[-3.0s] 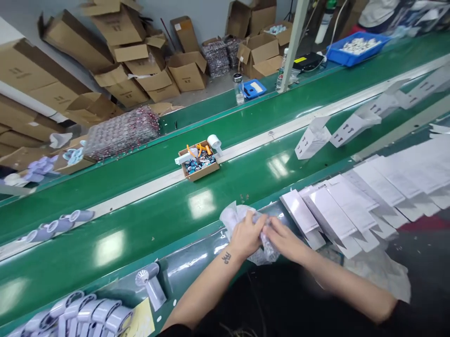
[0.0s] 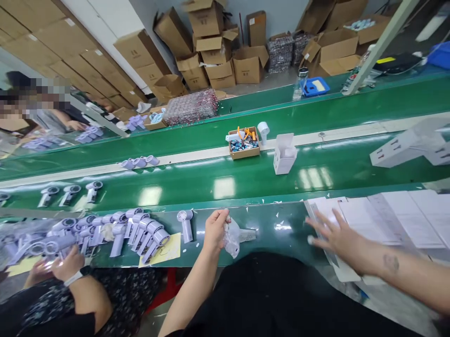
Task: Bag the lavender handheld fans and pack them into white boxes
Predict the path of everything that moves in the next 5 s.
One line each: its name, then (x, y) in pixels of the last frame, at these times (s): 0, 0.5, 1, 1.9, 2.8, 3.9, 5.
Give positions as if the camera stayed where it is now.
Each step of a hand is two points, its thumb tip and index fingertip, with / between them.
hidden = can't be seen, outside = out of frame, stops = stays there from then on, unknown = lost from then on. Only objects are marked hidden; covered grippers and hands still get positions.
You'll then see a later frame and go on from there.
lavender handheld fan: (229, 234) (218, 240) (243, 218) (252, 238) (259, 195) hidden hidden
clear plastic bag: (232, 238) (224, 241) (238, 218) (252, 240) (259, 196) hidden hidden
white product box: (323, 220) (280, 208) (256, 219) (258, 236) (260, 196) (285, 173) (285, 173)
lavender handheld fan: hidden hidden hidden hidden hidden (282, 238) (265, 261)
clear plastic bag: (246, 235) (246, 235) (246, 235) (246, 235) (246, 235) (224, 239) (248, 230)
left hand: (229, 209)/(228, 215) (207, 201)/(211, 206) unknown
right hand: (319, 243)/(308, 233) (291, 213)/(283, 206) (258, 231)/(257, 213) (258, 236)/(256, 220) (259, 207)/(263, 187) (277, 237)/(280, 230) (265, 265)/(260, 251)

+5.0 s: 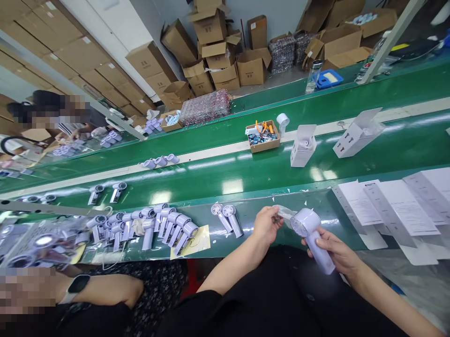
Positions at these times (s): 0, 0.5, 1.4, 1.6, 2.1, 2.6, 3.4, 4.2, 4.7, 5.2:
lavender handheld fan: (313, 238) (324, 247) (312, 267) (312, 265) (324, 264) (326, 265) (329, 254) (306, 237) (281, 234) (271, 220)
clear plastic bag: (285, 213) (301, 211) (296, 235) (298, 234) (314, 222) (320, 223) (326, 233) (315, 238) (291, 237) (277, 233)
white product box: (354, 208) (354, 208) (354, 208) (354, 208) (354, 208) (354, 208) (354, 208) (354, 208) (327, 205) (297, 200)
left hand: (283, 209)/(277, 212) (283, 205)/(277, 208) (306, 236)/(302, 229) (298, 237)/(294, 235) (296, 240)/(304, 234) (318, 249)/(322, 246) (325, 248)/(329, 248) (309, 248)/(318, 231) (283, 235)/(285, 232) (271, 224)/(271, 213)
right hand: (315, 241)/(304, 230) (331, 257)/(312, 232) (313, 269)/(299, 239) (312, 264)/(304, 244) (316, 253)/(317, 237) (319, 251)/(324, 236) unknown

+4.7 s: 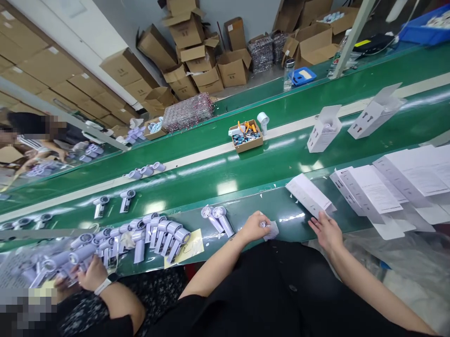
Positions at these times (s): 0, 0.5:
lavender handheld fan: (267, 228) (252, 216)
clear plastic bag: (270, 230) (258, 216)
white product box: (309, 196) (280, 195)
left hand: (269, 229)/(271, 226) (252, 220)/(252, 210)
right hand: (318, 209)/(321, 215) (285, 208)/(282, 197)

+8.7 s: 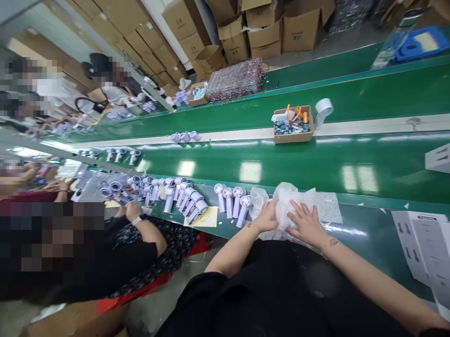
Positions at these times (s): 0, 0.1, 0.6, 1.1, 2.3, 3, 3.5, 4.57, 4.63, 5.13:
pile of clear plastic bags: (285, 211) (281, 212) (281, 212) (290, 213) (304, 215) (296, 210) stops
lavender handheld fan: (244, 210) (243, 207) (248, 206) (279, 199) (268, 190) stops
clear bubble bag: hidden hidden hidden hidden (328, 226) (332, 231) (335, 238) (335, 243) (324, 243) (356, 248)
right hand: (288, 230)/(285, 215) (287, 226)/(284, 214) (292, 229)/(286, 218) (300, 234)/(299, 222) (335, 222)/(339, 221) (341, 227)/(347, 225) (340, 233)/(348, 232) (355, 234)/(341, 215) (345, 237)/(337, 218) (373, 247)/(383, 239)

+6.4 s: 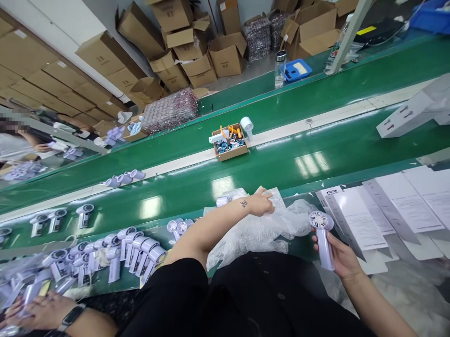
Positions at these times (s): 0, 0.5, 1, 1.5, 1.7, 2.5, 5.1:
lavender handheld fan: (323, 236) (301, 256) (297, 259) (299, 275) (310, 277) (311, 245) hidden
clear plastic bag: (273, 199) (275, 217) (275, 210) (288, 243) (292, 252) (310, 243) hidden
left hand: (266, 209)/(269, 215) (287, 222)/(289, 223) (275, 246)/(280, 242) (290, 251)/(295, 238) (305, 259)/(301, 245) (309, 257)/(311, 231) (199, 244)/(196, 250)
right hand: (327, 235)/(319, 228) (306, 268)/(301, 223) (290, 252)/(294, 229) unknown

